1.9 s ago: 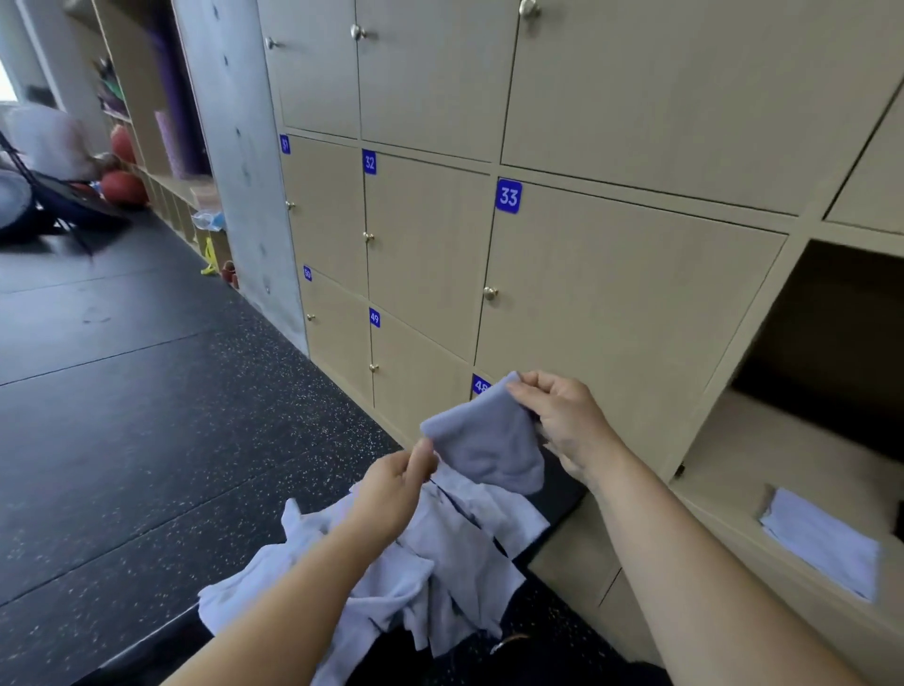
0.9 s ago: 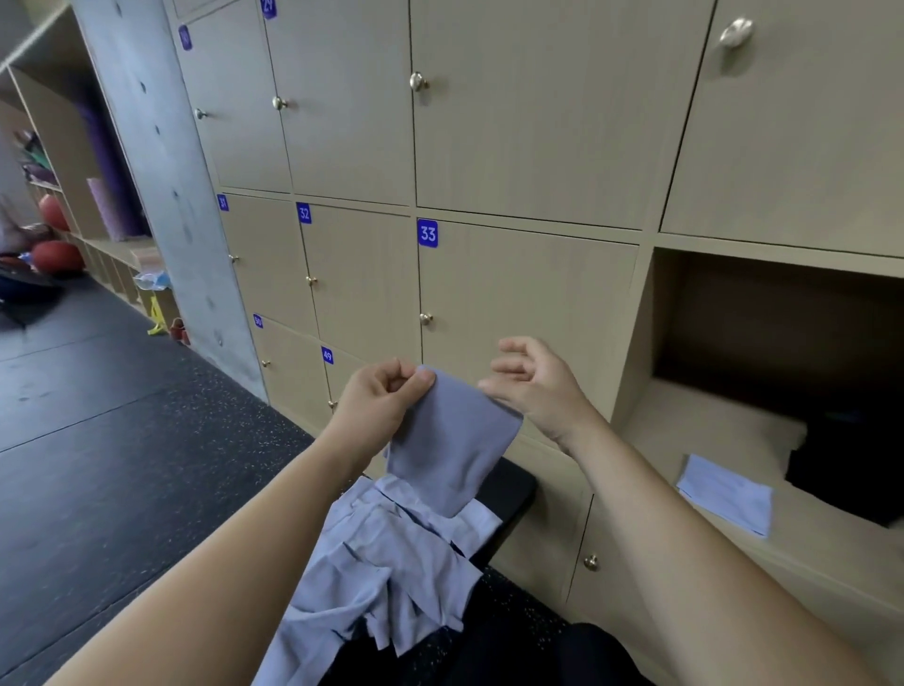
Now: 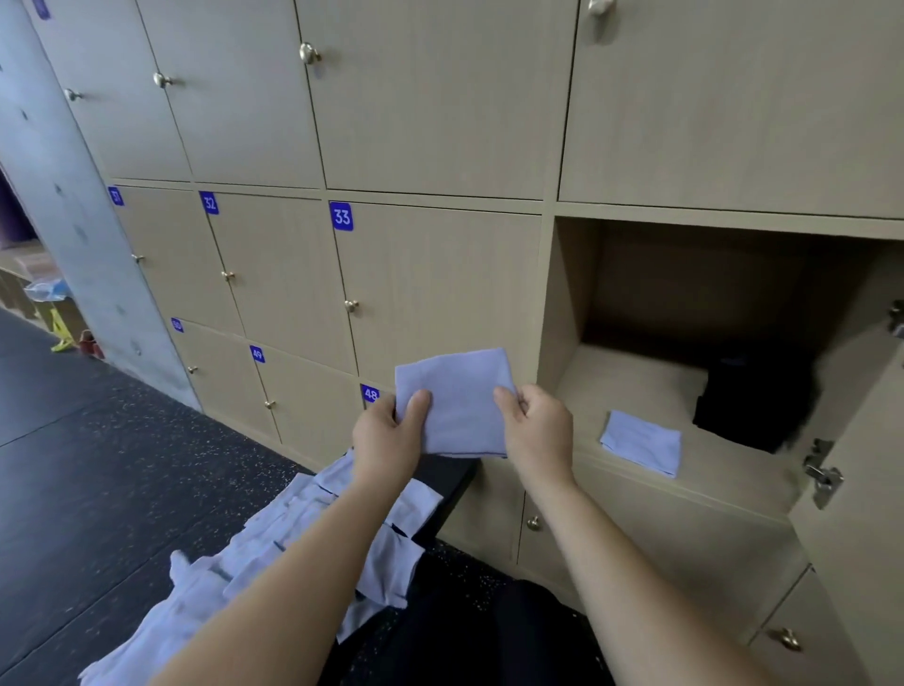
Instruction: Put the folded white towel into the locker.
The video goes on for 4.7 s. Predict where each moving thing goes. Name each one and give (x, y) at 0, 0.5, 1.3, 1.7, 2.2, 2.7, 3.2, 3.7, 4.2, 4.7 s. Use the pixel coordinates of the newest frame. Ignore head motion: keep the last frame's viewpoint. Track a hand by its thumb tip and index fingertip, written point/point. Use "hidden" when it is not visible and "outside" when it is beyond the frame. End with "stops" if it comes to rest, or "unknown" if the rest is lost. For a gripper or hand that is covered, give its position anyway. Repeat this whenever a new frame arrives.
small white towel: (455, 402) (546, 435) (643, 476) (656, 429) (645, 441) stops
left hand: (421, 392)/(401, 429) (499, 417)/(500, 445) (617, 463)/(621, 464) (627, 416)/(635, 414) (616, 427)/(625, 422) (624, 424)/(623, 408) (642, 431)/(628, 416) (611, 424)/(609, 392) (381, 476)/(373, 438) (205, 595)/(198, 564)
right hand: (503, 390)/(524, 418) (596, 431)/(607, 453) (688, 478)/(684, 479) (694, 428)/(692, 429) (679, 444)/(683, 441) (673, 439)/(679, 423) (662, 447)/(676, 430) (658, 421)/(667, 404) (483, 455)/(495, 429) (318, 557)/(331, 540)

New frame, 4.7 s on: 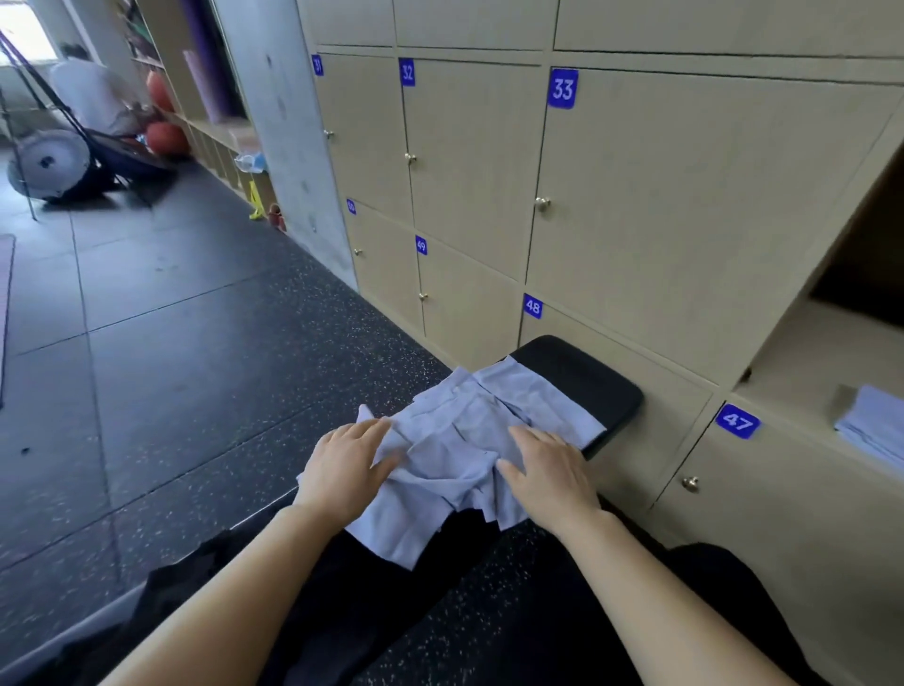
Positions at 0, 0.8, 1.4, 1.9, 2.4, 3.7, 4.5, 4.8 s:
small white towel: (449, 446) (449, 446) (462, 421) (529, 383) (514, 384) (558, 333) (565, 305) (575, 299)
left hand: (399, 452)/(390, 424) (354, 475)/(362, 447) (362, 452)/(383, 441) (486, 392)/(474, 345) (517, 308)/(519, 329) (512, 293)/(475, 259) (557, 249)/(548, 284) (542, 244)/(517, 297)
right hand: (499, 451)/(509, 439) (449, 441)/(451, 424) (508, 388)/(530, 405) (542, 341)/(543, 345) (588, 321)/(582, 350) (598, 284)/(601, 292) (580, 303)/(588, 298) (622, 286)/(614, 279)

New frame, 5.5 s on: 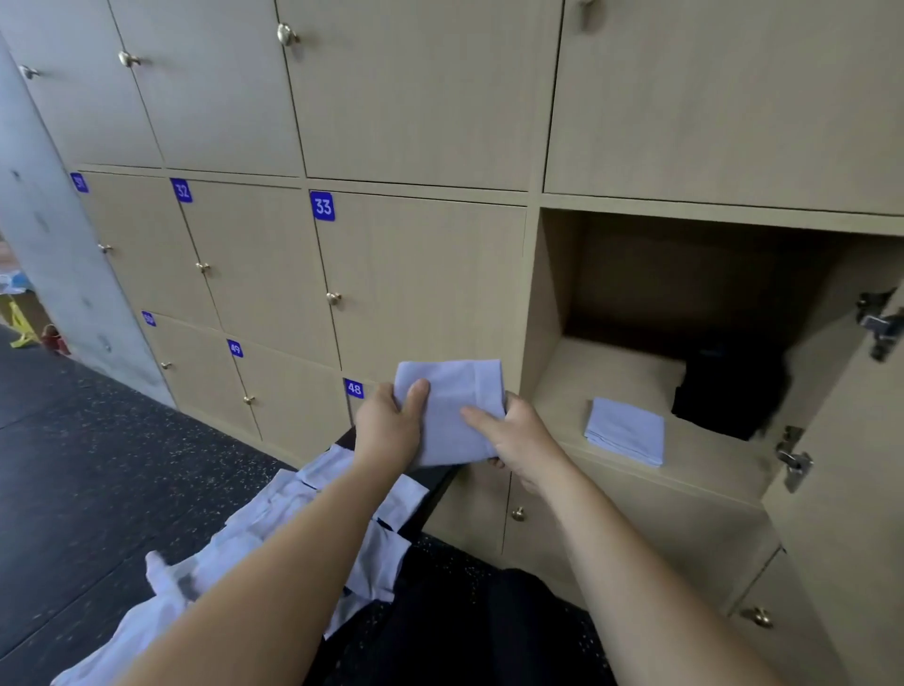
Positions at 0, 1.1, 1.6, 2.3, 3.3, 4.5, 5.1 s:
small white towel: (451, 410) (628, 463) (632, 420) (628, 436) (626, 423) stops
left hand: (418, 378)/(401, 413) (603, 449)/(615, 440) (610, 409)/(613, 398) (609, 412)/(607, 400) (568, 410)/(564, 381) (245, 576)/(238, 564) (312, 548)/(300, 565)
right hand: (462, 404)/(461, 401) (669, 456)/(685, 469) (667, 416)/(667, 422) (667, 424)/(671, 416) (615, 403)/(625, 394) (345, 544)/(354, 527) (354, 513)/(354, 501)

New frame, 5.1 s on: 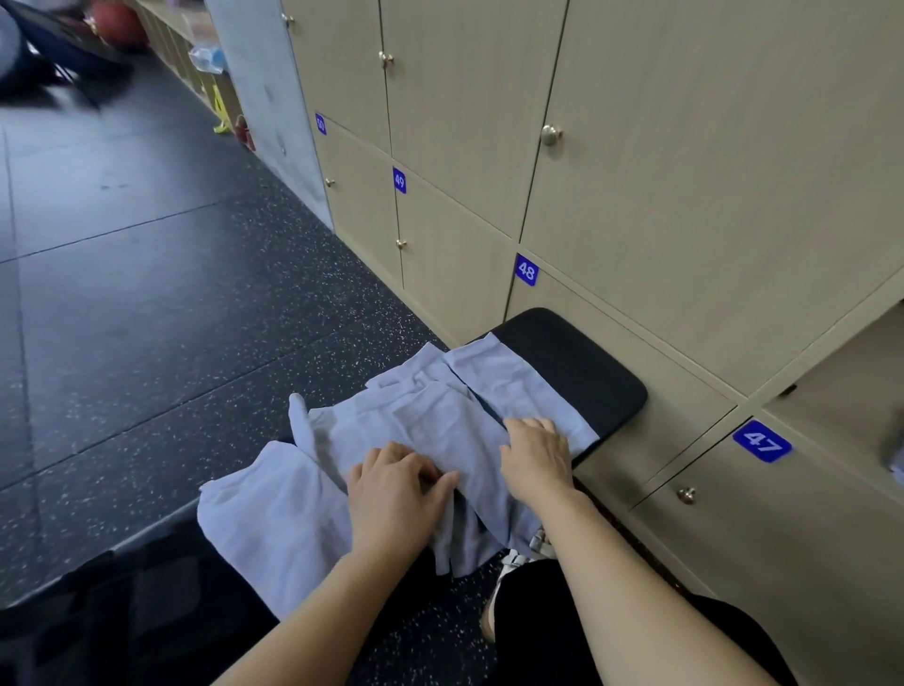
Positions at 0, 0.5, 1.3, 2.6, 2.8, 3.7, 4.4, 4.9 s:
small white towel: (459, 446) (476, 419) (518, 316) (714, 348) (745, 367) outside outside outside
left hand: (455, 468)/(437, 478) (420, 395)/(413, 402) (426, 239)/(419, 274) (755, 262)/(641, 359) (714, 311)/(638, 384) outside outside outside
right hand: (506, 435)/(505, 418) (517, 383)/(524, 407) (613, 227)/(647, 268) (903, 279)/outside outside outside outside outside

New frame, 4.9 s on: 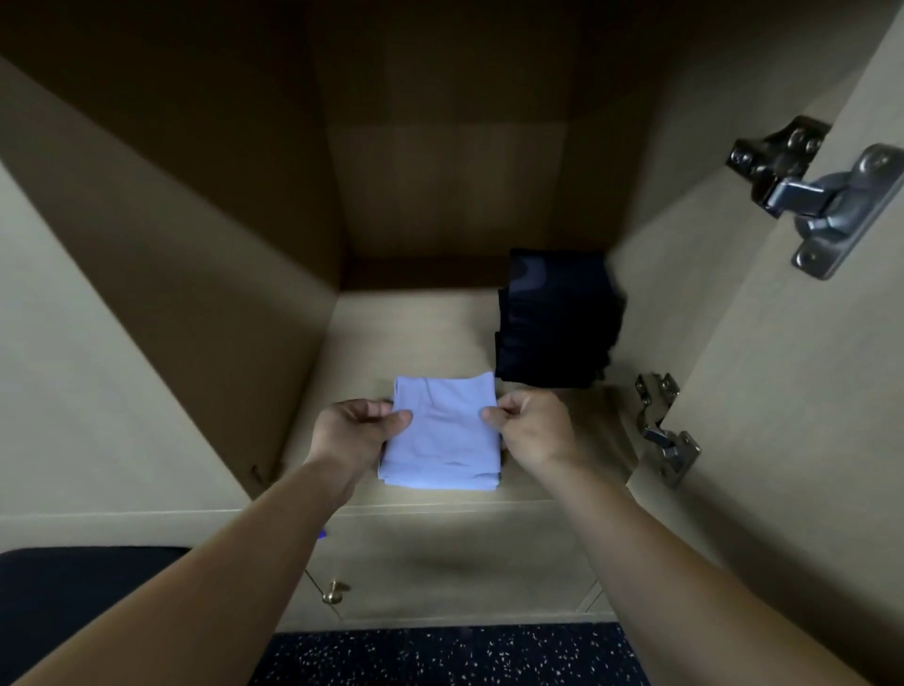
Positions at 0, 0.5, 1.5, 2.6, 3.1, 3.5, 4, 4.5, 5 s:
left hand: (408, 417)/(399, 418) (400, 404)/(402, 393) (362, 454)/(339, 405) unknown
right hand: (483, 410)/(490, 422) (482, 411)/(480, 389) (450, 424)/(448, 393) unknown

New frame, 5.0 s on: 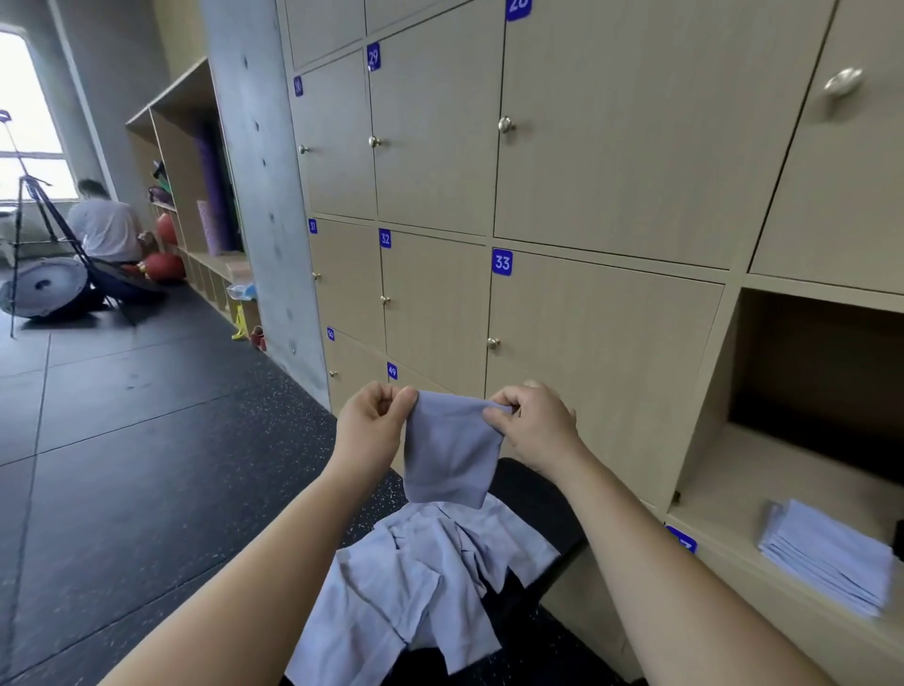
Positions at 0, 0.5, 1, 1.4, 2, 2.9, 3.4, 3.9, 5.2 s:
small white towel: (452, 447) (500, 430) (554, 424) (647, 473) (810, 594) (844, 534) (837, 545) stops
left hand: (409, 388)/(404, 412) (501, 413)/(480, 404) (517, 381)/(533, 398) (606, 428)/(591, 460) (765, 556)/(745, 574) (803, 505)/(809, 505) (796, 516)/(787, 506) (818, 526)/(818, 498) (568, 496)/(556, 464)
right hand: (486, 408)/(493, 419) (505, 387)/(510, 399) (598, 390)/(611, 422) (706, 455)/(721, 500) (875, 606)/(895, 641) (890, 545)/(890, 558) (878, 555)/(881, 565) (849, 545)/(859, 526) (663, 504)/(671, 483)

